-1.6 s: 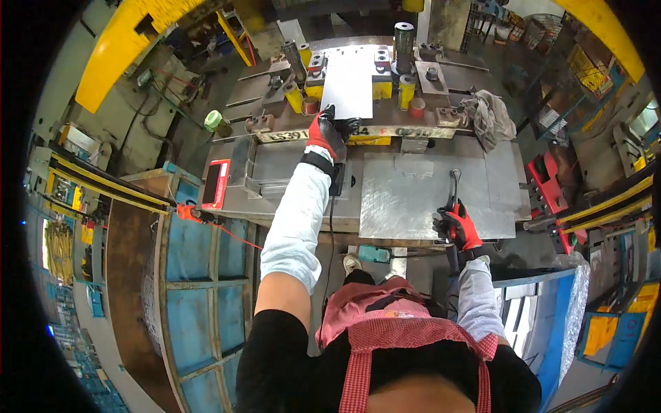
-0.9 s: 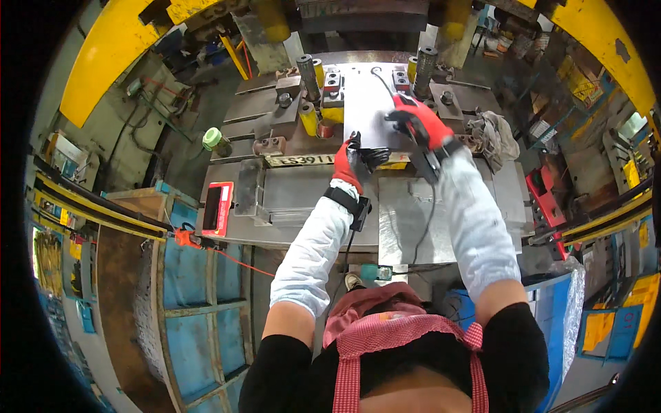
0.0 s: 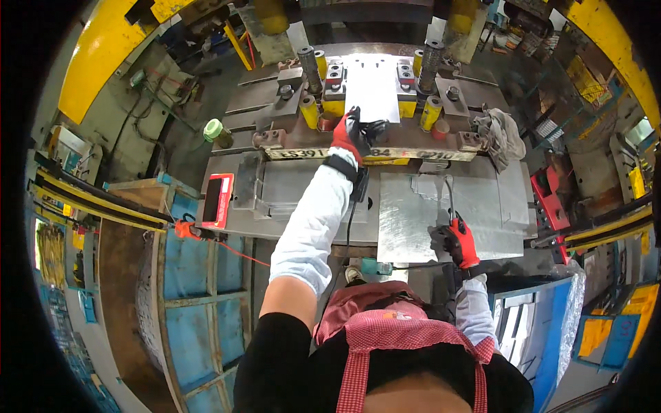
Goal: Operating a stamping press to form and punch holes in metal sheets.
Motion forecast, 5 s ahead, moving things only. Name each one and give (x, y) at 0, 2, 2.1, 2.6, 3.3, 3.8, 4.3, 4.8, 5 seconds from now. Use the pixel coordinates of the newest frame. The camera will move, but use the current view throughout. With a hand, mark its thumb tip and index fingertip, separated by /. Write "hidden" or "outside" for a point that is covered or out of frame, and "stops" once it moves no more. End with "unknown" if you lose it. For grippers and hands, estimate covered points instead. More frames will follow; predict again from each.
metal pickup wand with round head: (451, 204) (477, 220) (478, 219) (477, 220) (397, 91) (456, 178) (472, 197) (401, 211) (408, 170)
rectangular metal sheet: (372, 90) hidden hidden (370, 86) (370, 86) (372, 86) (346, 106) (372, 209) (376, 163)
small stamped metal piece: hidden hidden hidden hidden (371, 70) (432, 140) (431, 188) stops
left hand: (351, 107)/(368, 106) (325, 241)/(319, 226) (325, 241)/(320, 226) (323, 242)/(318, 226) (349, 206)/(344, 196) (370, 112)/(382, 110) (312, 143)/(311, 139) (329, 155)/(340, 145) (308, 131)/(331, 127)
right hand: (451, 224)/(448, 226) (475, 233)/(471, 233) (474, 233)/(472, 234) (471, 236)/(471, 235) (408, 112)/(406, 111) (458, 208)/(455, 194) (466, 232)/(470, 209) (429, 249)/(418, 215) (429, 202)/(421, 179)

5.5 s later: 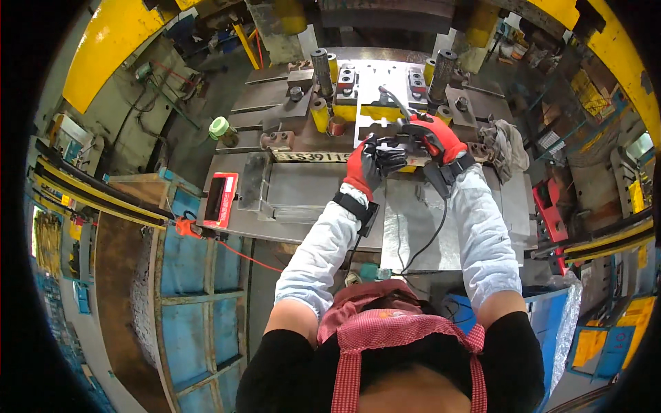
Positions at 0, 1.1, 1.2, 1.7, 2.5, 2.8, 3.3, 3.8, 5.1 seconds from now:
metal pickup wand with round head: (401, 107) (473, 223) (474, 224) (473, 223) (472, 224) (477, 225) (400, 91) (468, 186) (385, 195)
rectangular metal sheet: (382, 104) (378, 106) (379, 106) (378, 106) (377, 106) (380, 103) (375, 105) (368, 138) hidden
small stamped metal piece: hidden hidden hidden hidden hidden hidden (376, 72) (446, 149) hidden
left hand: (368, 136)/(393, 138) (359, 135)/(382, 138) (359, 135)/(382, 138) (360, 134)/(384, 137) (358, 134)/(382, 137) (357, 137)/(381, 139) (363, 138)/(386, 142) (345, 195)/(344, 186) (314, 258)/(325, 253)
right hand: (409, 126)/(403, 122) (472, 235)/(466, 237) (472, 235)/(467, 237) (469, 237)/(468, 236) (470, 237)/(469, 236) (471, 242)/(469, 236) (411, 123)/(406, 109) (466, 213)/(468, 191) (403, 222)/(400, 204)

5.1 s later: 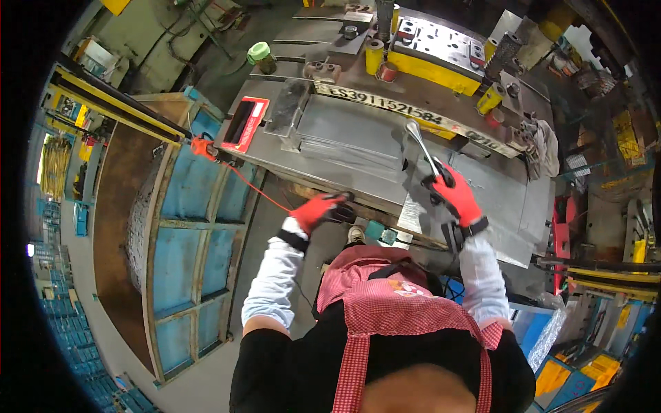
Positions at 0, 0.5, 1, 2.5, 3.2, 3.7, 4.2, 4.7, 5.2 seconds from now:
metal pickup wand with round head: (427, 154) (424, 137) (472, 184) (505, 219) (504, 218) (504, 219) (506, 220) (509, 154) (491, 84)
rectangular metal sheet: (351, 129) (357, 121) (434, 89) (444, 68) (443, 67) (437, 77) (443, 66) (443, 69) (438, 70)
left hand: (338, 196)/(349, 195) (352, 141)/(366, 137) (408, 109)/(413, 108) (421, 87)/(436, 93) (423, 87)/(434, 87) (419, 90)/(430, 86) (422, 86)/(433, 87) (422, 89)/(435, 92) (417, 92)/(435, 104)
right hand: (438, 186)/(438, 168) (434, 173)/(436, 151) (469, 224)/(466, 197) (495, 228)/(495, 226) (495, 227)/(494, 228) (493, 228)/(496, 225) (493, 230)/(493, 231) (492, 187)/(507, 165) (485, 117)/(483, 106)

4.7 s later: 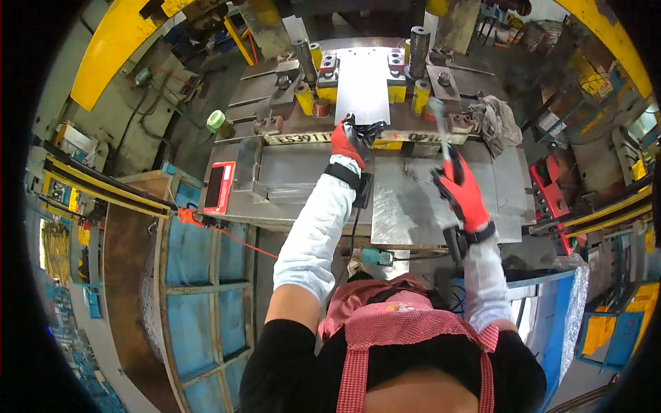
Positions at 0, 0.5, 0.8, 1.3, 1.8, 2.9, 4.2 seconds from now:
metal pickup wand with round head: (444, 139) (400, 83) (446, 193) (462, 194) (471, 203) (474, 203) (385, 74)
rectangular metal sheet: (362, 88) (359, 90) (363, 86) (356, 73) stops
small stamped metal piece: hidden (372, 58) (425, 171) (424, 171) (424, 171) (424, 171) hidden
left hand: (347, 114)/(361, 111) (344, 118)/(365, 122) (348, 111)/(369, 116) (337, 103)/(352, 97) (329, 231)/(321, 213) (326, 227)/(320, 212) (354, 162)/(357, 165)
right hand: (439, 177)/(448, 150) (405, 116)/(401, 107) (452, 218)/(450, 203) (458, 218)/(457, 215) (467, 219)/(467, 218) (469, 219)/(468, 217) (395, 99)/(391, 97)

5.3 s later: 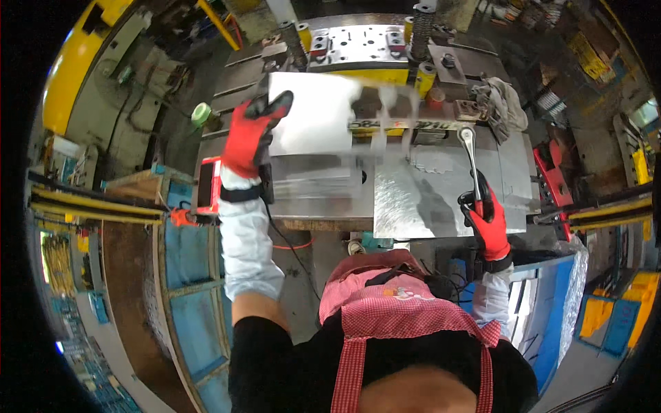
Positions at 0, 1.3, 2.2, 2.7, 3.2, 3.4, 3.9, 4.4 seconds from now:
metal pickup wand with round head: (474, 170) (421, 89) (466, 183) (468, 185) (466, 185) (465, 185) (480, 185) (377, 54)
rectangular metal sheet: (343, 116) (353, 72) (358, 68) (358, 67) (355, 74) (354, 76) (355, 70) (353, 68)
left hand: (292, 110)/(288, 102) (341, 106)/(367, 105) (338, 101)/(360, 100) (338, 100)/(361, 100) (334, 101)/(359, 101) (334, 101)/(358, 102) (339, 103)/(359, 101) (343, 102)/(369, 102)
right hand: (466, 212)/(475, 179) (427, 121)/(426, 103) (464, 199)/(461, 192) (465, 198)/(463, 195) (466, 196)/(462, 194) (465, 197)/(461, 195) (478, 205)/(468, 200) (392, 84)/(386, 75)

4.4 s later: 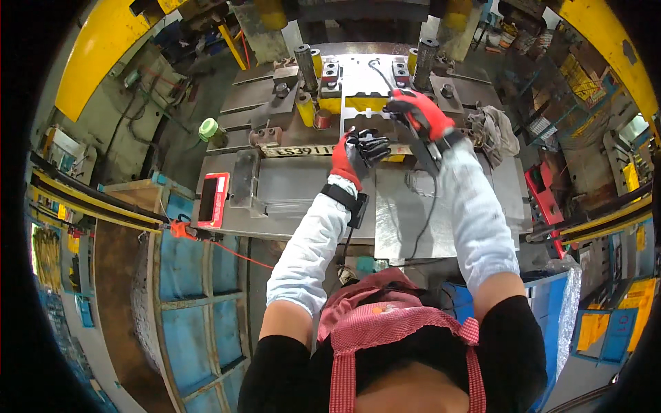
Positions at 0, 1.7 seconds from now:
left hand: (354, 128)/(378, 129) (224, 215)/(234, 202)
right hand: (401, 113)/(395, 104) (470, 227)/(468, 213)

